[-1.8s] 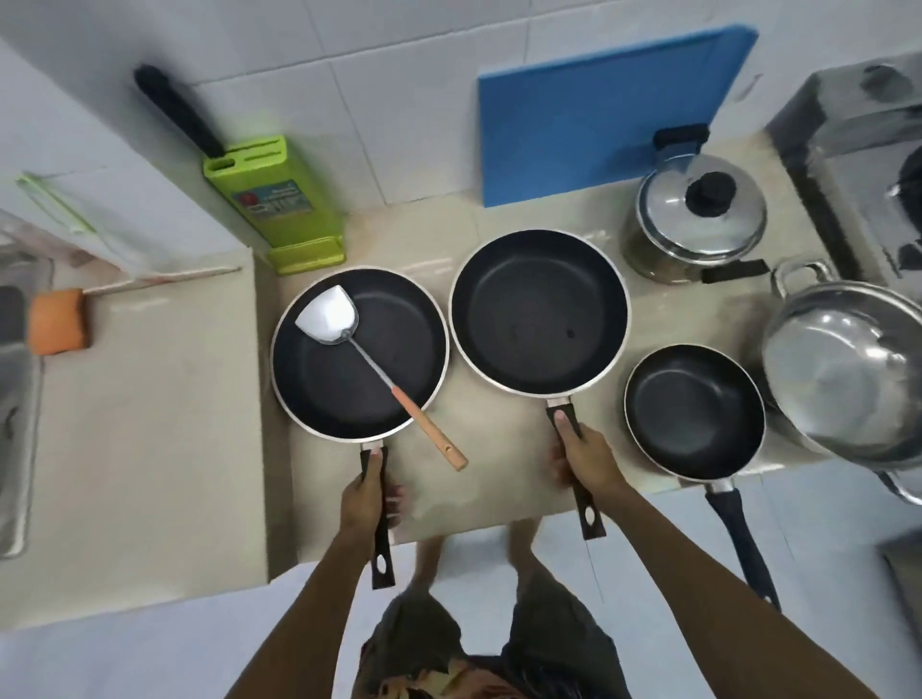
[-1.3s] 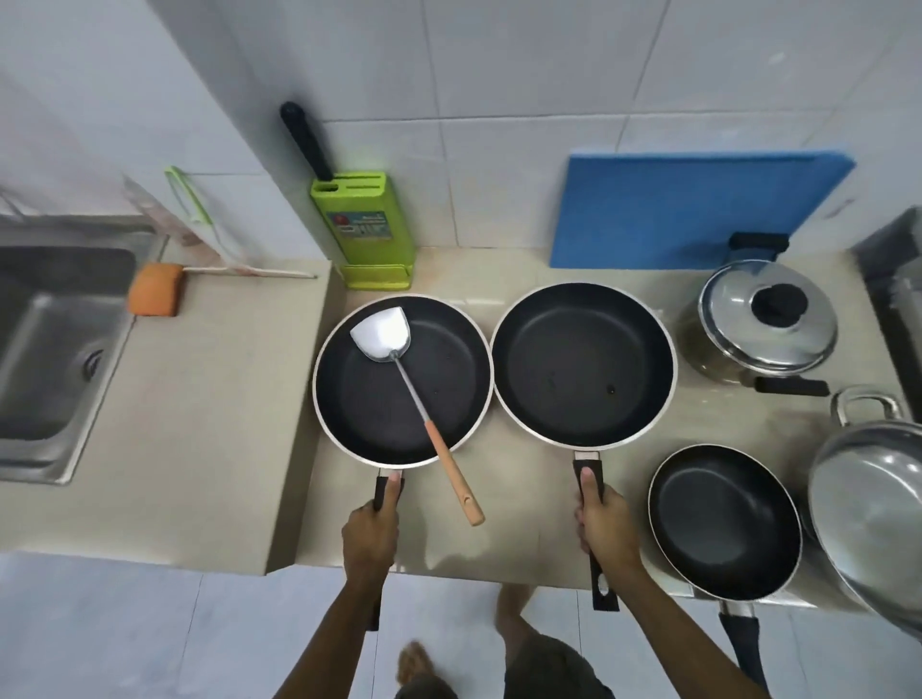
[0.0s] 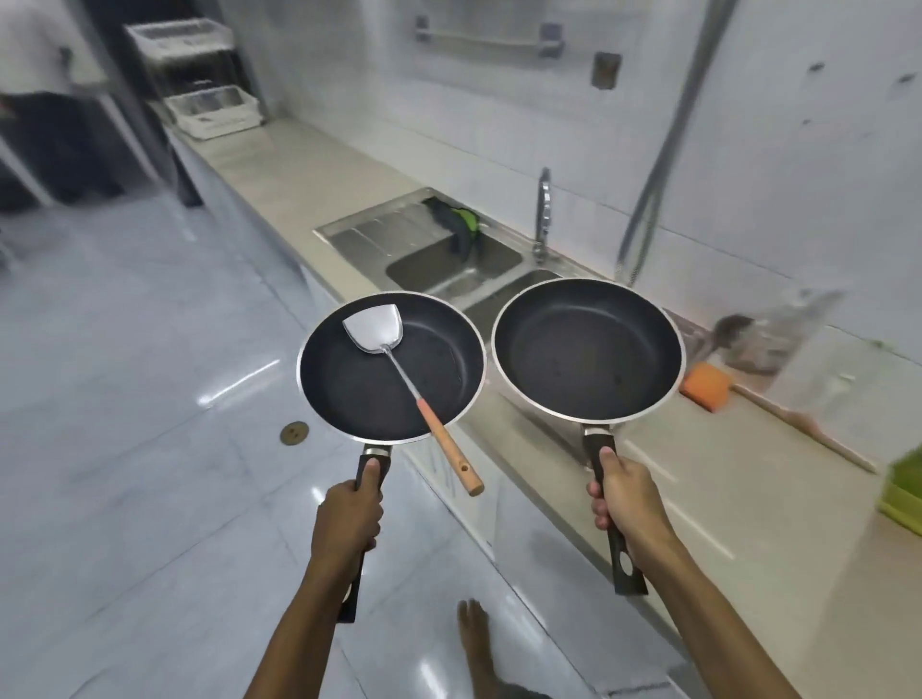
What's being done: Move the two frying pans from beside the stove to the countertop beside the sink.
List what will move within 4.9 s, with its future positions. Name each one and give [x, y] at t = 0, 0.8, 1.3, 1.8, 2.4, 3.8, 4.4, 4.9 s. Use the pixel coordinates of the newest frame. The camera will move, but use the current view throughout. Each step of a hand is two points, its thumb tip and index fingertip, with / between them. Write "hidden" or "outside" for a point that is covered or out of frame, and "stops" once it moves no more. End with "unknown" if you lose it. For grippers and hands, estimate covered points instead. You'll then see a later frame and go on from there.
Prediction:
large black frying pan with spatula: [392, 368] [190, 201] [208, 151] [236, 116] [265, 110] [283, 108] [278, 106] [275, 105]
large black frying pan: [588, 350] [327, 204] [308, 159] [319, 138] [310, 130] [320, 138] stops
left hand: [369, 460]/[382, 502] [197, 272]/[209, 298] [208, 207]/[212, 225] [229, 162]/[230, 178] [254, 146]/[246, 158] [275, 144]/[265, 154] stops
right hand: [607, 452]/[588, 473] [341, 254]/[332, 268] [310, 199]/[301, 210] [311, 172]/[304, 181] [289, 160]/[283, 165] [296, 160]/[289, 166] stops

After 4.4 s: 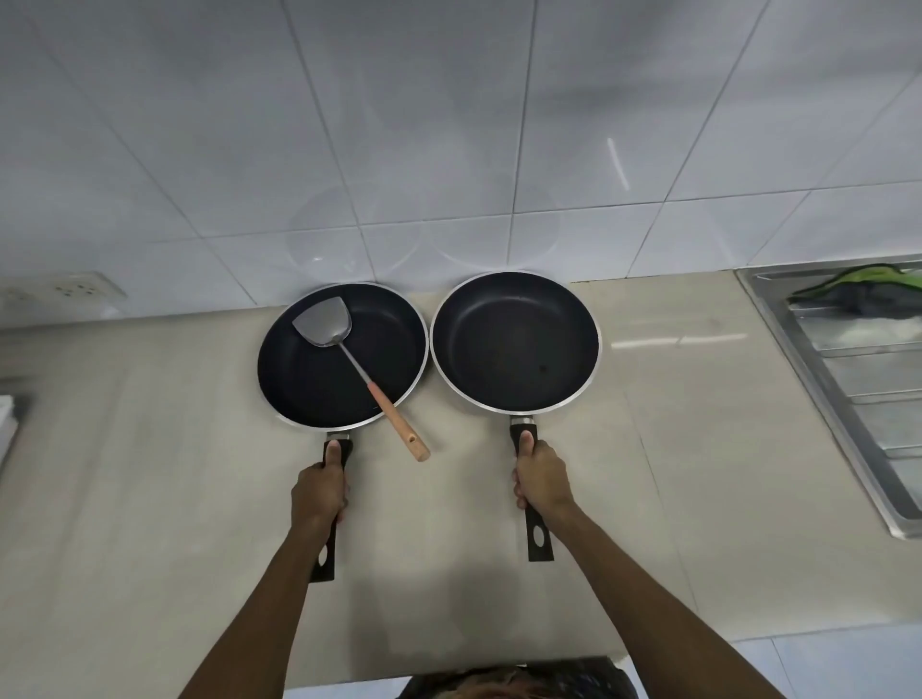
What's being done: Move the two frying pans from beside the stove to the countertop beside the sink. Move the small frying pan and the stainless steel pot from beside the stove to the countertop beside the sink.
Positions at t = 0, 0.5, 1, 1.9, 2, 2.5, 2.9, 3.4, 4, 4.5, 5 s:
left hand: [331, 441]/[348, 488] [331, 441]/[348, 491] [333, 442]/[343, 489] [437, 659]/outside [528, 696]/outside outside outside outside outside outside outside
right hand: [528, 432]/[518, 464] [534, 432]/[526, 466] [536, 429]/[530, 467] [580, 615]/[583, 623] [638, 672]/[637, 670] outside outside outside outside outside outside

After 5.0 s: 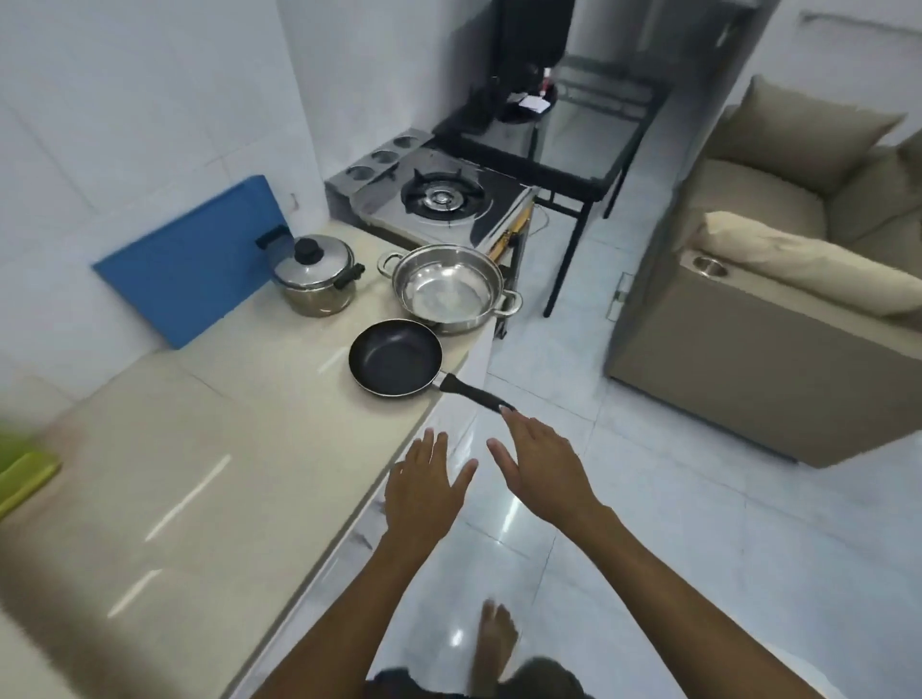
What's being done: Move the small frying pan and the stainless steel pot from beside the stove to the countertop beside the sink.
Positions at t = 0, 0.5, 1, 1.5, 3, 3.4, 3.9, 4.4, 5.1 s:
small black frying pan: [395, 359] [395, 359] [395, 362] [395, 356] outside hidden hidden hidden hidden
open stainless steel pot: [448, 288] [448, 288] [448, 284] [448, 286] outside outside hidden hidden hidden
left hand: [472, 459]/[440, 429] [462, 374]/[445, 393] [456, 377]/[471, 383] [454, 369]/[482, 369] outside unknown
right hand: [491, 441]/[505, 411] [498, 311]/[507, 300] [494, 276]/[502, 291] [498, 289]/[496, 292] outside outside unknown

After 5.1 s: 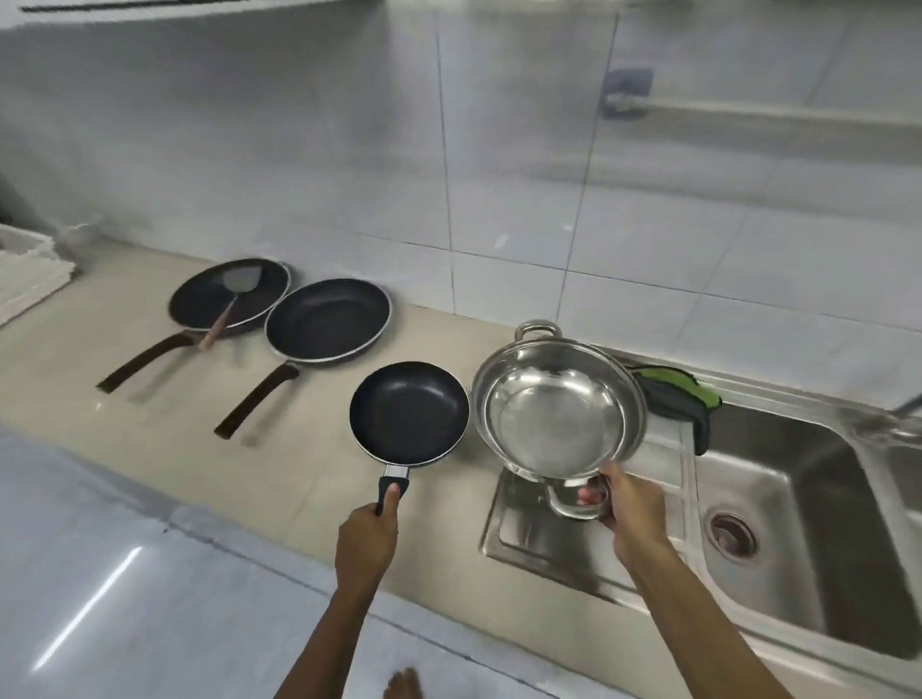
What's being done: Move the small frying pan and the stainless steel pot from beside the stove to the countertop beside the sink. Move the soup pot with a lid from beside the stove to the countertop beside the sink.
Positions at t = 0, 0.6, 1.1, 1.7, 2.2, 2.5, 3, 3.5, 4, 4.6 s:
small black frying pan: [409, 414] [406, 370] [402, 368] [402, 369] [402, 369] [400, 366] [401, 366] [401, 366] hidden hidden
open stainless steel pot: [558, 412] [525, 378] [520, 382] [518, 380] [519, 378] [518, 375] [515, 373] [515, 373] [515, 373] hidden
left hand: [389, 487]/[395, 535] [372, 413]/[367, 452] [367, 413]/[358, 448] [369, 414]/[360, 448] [366, 416]/[358, 453] [352, 427]/[345, 471] [337, 473]/[331, 522] [460, 592]/[447, 568] outside outside
right hand: [596, 465]/[593, 475] [528, 413]/[523, 424] [524, 418]/[518, 425] [523, 415]/[516, 423] [523, 409]/[515, 421] [499, 418]/[500, 434] [462, 459]/[476, 464] [513, 618]/[528, 575] outside outside

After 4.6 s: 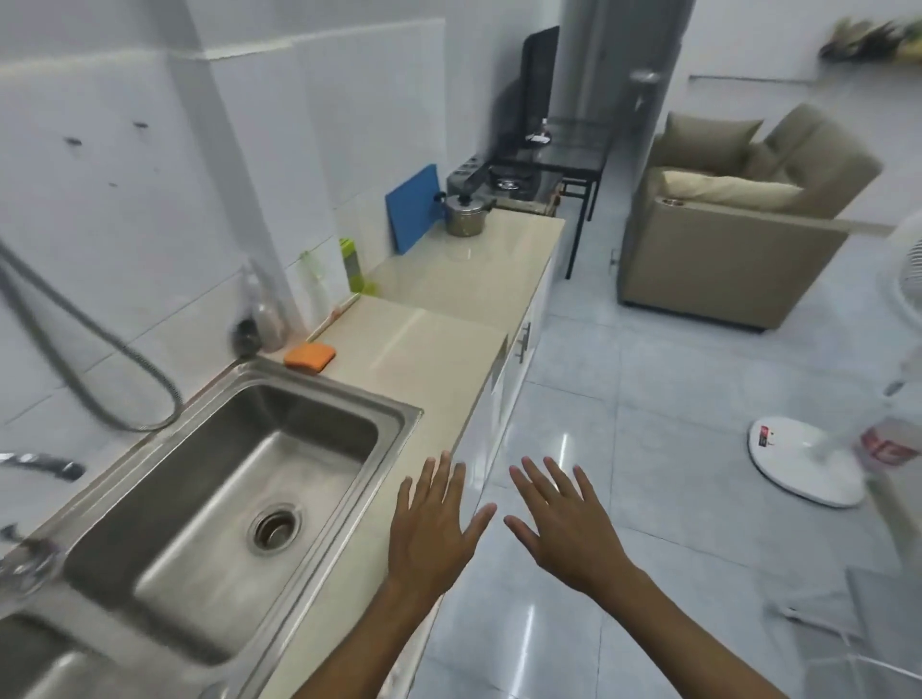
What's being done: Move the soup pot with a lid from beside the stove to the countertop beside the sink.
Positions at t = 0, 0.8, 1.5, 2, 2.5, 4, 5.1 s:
steel soup pot with lid: [464, 213] [464, 213] [464, 213] [464, 213] [464, 214] [465, 201] [490, 488]
left hand: [493, 507]/[460, 456] [578, 275]/[554, 273] [529, 202]/[510, 207] [469, 183]/[453, 191] [450, 182]/[436, 188] [477, 185]/[471, 185] [593, 500]/[587, 526]
right hand: [509, 515]/[518, 475] [587, 283]/[589, 279] [546, 200]/[545, 198] [506, 187]/[507, 192] [494, 199]/[495, 206] [469, 154]/[462, 159] [430, 388]/[420, 404]

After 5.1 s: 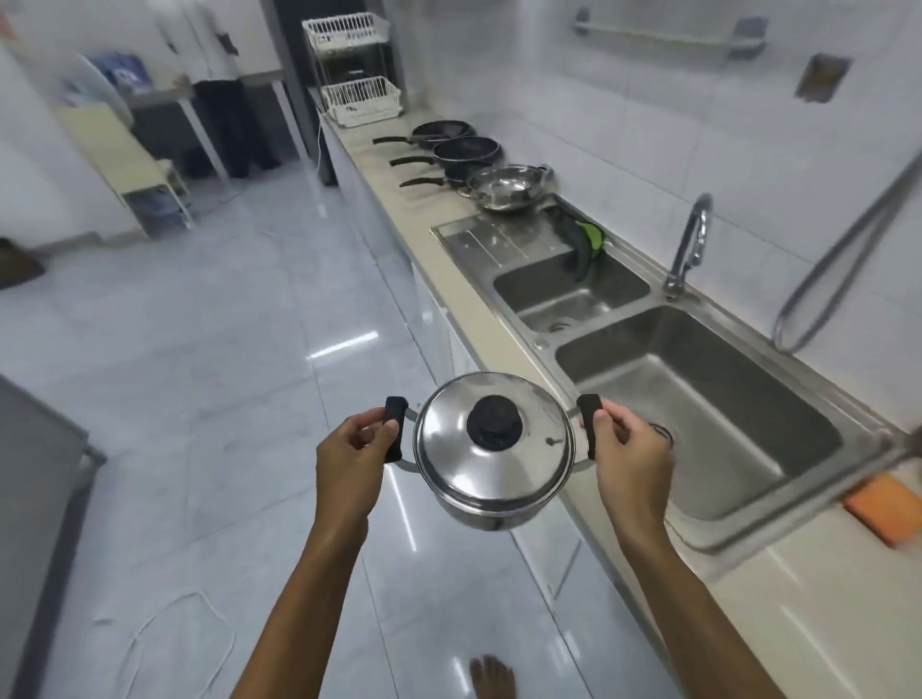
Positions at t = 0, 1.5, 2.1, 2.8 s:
steel soup pot with lid: [493, 447] [419, 196] [428, 194] [426, 188]
left hand: [393, 422]/[389, 409] [390, 164]/[393, 164] [406, 162]/[410, 162] [402, 163]/[407, 158]
right hand: [604, 415]/[594, 403] [443, 185]/[448, 181] [442, 182]/[450, 182] [434, 180]/[446, 179]

